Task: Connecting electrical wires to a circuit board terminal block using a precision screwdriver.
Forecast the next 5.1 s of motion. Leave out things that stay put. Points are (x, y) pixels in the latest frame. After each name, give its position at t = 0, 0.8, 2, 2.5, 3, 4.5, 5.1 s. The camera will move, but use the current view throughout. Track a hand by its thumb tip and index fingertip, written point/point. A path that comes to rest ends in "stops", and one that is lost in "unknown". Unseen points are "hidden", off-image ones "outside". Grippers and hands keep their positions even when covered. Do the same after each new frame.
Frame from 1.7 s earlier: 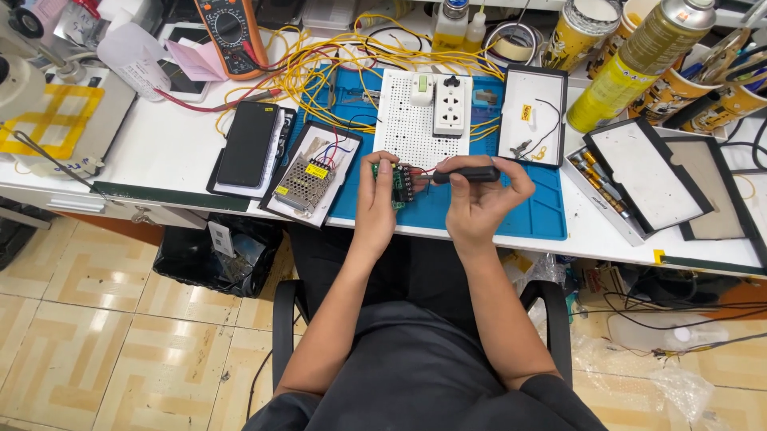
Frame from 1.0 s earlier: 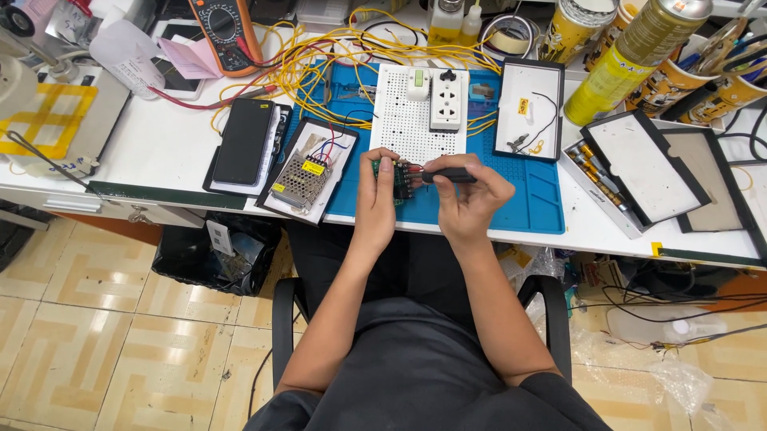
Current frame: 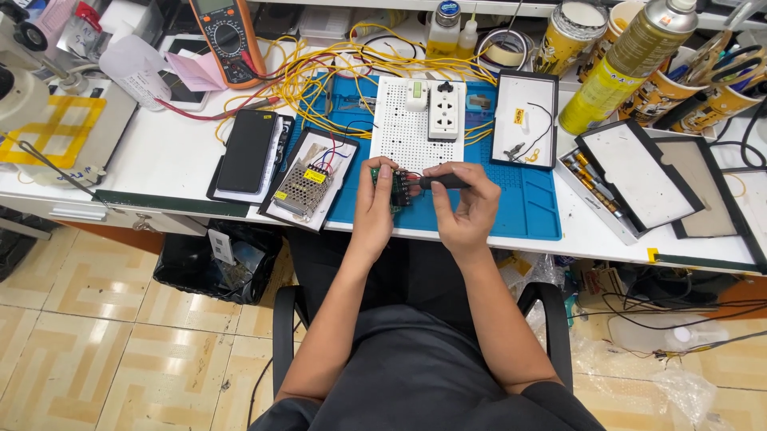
right hand: (437, 179)/(456, 168) (442, 185)/(454, 159) (434, 184)/(455, 176) (426, 188)/(446, 178) (419, 191)/(443, 182) (416, 193)/(443, 183) (412, 196)/(444, 180)

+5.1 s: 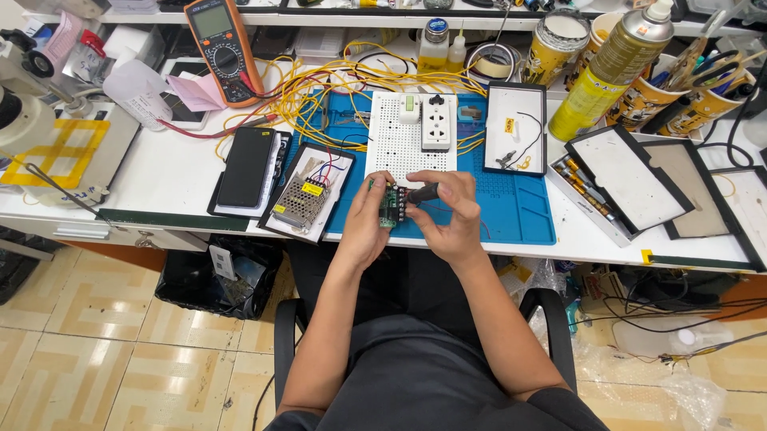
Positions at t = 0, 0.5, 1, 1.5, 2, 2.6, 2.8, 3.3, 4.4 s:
black-handled screwdriver: (422, 193) (479, 186) (514, 227) (493, 220) (471, 211) (471, 211) (472, 211) (471, 208) (482, 203)
left hand: (378, 177)/(392, 181) (370, 176)/(386, 179) (363, 181)/(377, 182) (369, 183)/(381, 185) (366, 183)/(380, 185) (363, 180)/(381, 182) (363, 180)/(380, 182) (376, 183)/(384, 181) (413, 206)/(388, 178)
right hand: (404, 204)/(433, 187) (462, 188)/(534, 162) (480, 225)/(470, 214) (464, 210)/(462, 218) (439, 200)/(439, 203) (431, 207)/(436, 198) (429, 210)/(437, 198) (431, 204)/(439, 191) (455, 194)/(472, 171)

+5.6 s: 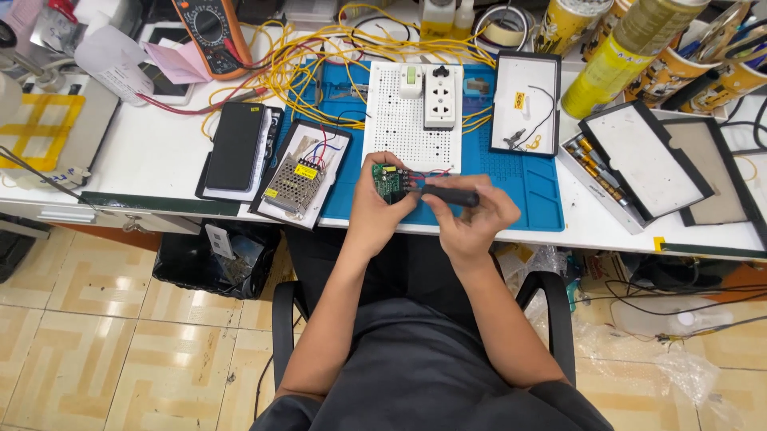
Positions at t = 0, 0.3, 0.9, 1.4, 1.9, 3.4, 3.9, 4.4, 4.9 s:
right hand: (430, 192)/(476, 184) (436, 195)/(454, 185) (435, 194)/(463, 192) (423, 205)/(455, 201) (434, 198)/(458, 197) (432, 192)/(459, 177) (432, 201)/(460, 190) (427, 203)/(459, 193) (434, 197)/(466, 183)

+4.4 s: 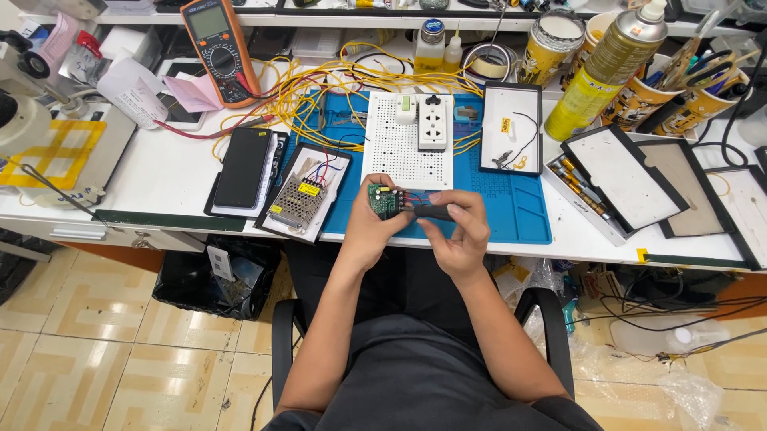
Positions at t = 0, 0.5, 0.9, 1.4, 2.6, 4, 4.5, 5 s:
green circuit board with terminal block and red wires: (386, 200) (383, 200) (385, 202) (384, 202) (385, 202) (372, 201) (364, 199) (376, 207)
black-handled screwdriver: (430, 211) (434, 207) (439, 207) (436, 212) (437, 212) (509, 200) (427, 204) (441, 196)
left hand: (411, 213)/(392, 189) (410, 210)/(390, 189) (411, 211)/(390, 189) (411, 211)/(390, 190) (412, 211)/(391, 190) (401, 206)/(376, 188) (391, 201)/(363, 183) (368, 187)/(370, 183)
right hand: (423, 215)/(452, 204) (429, 209)/(458, 194) (432, 210)/(462, 191) (429, 212)/(458, 195) (428, 214)/(460, 190) (502, 194)/(527, 169) (392, 208)/(395, 192) (406, 196)/(419, 180)

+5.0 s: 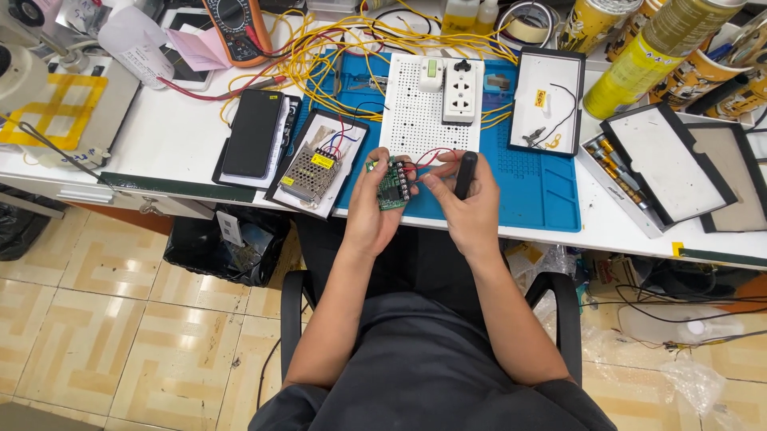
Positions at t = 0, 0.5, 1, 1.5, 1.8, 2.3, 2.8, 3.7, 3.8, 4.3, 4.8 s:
green circuit board with terminal block and red wires: (393, 183) (394, 186) (393, 187) (394, 187) (392, 186) (391, 184) (388, 185) (386, 154) (387, 156) (392, 162) (396, 162)
black-handled screwdriver: (465, 176) (464, 179) (464, 184) (461, 182) (455, 186) (451, 187) (456, 181) (523, 164) (479, 162) (465, 171) (464, 173)
left hand: (385, 161)/(387, 157) (395, 169)/(389, 162) (390, 169)/(390, 163) (403, 175)/(392, 166) (403, 173)/(389, 165) (402, 170)/(389, 163) (401, 170)/(388, 164) (348, 134)/(384, 121) (351, 133)/(382, 115) (359, 145)/(390, 140) (366, 143)/(401, 140)
right hand: (427, 173)/(442, 157) (425, 175)/(444, 159) (426, 181)/(445, 167) (423, 178)/(442, 164) (418, 182)/(436, 167) (418, 180)/(436, 168) (418, 180)/(438, 165) (543, 158)/(534, 154) (483, 163)/(491, 160) (467, 172)/(476, 168) (462, 171)/(473, 167)

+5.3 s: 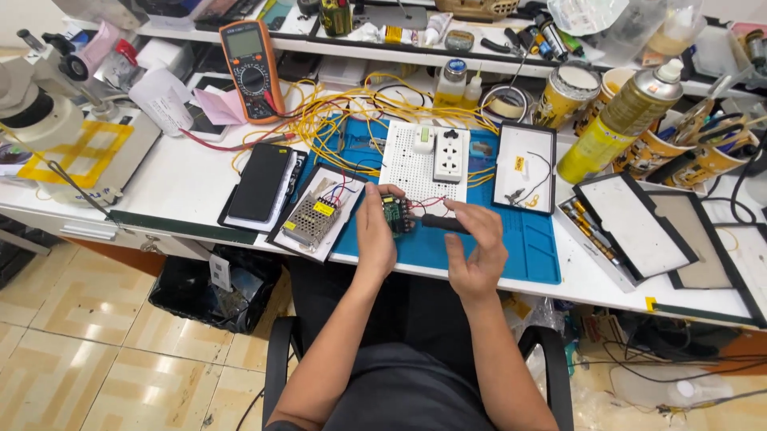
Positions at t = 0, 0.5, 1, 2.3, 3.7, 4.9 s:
black-handled screwdriver: (442, 223) (439, 226) (439, 231) (442, 232) (437, 234) (435, 237)
left hand: (366, 184)/(401, 195) (372, 184)/(406, 197) (372, 185)/(404, 198) (373, 186)/(403, 200) stops
right hand: (449, 227)/(455, 211) (449, 233)/(454, 232) (441, 234)/(456, 232) (438, 237)/(461, 238) (431, 234)/(453, 235) (426, 234)/(448, 235)

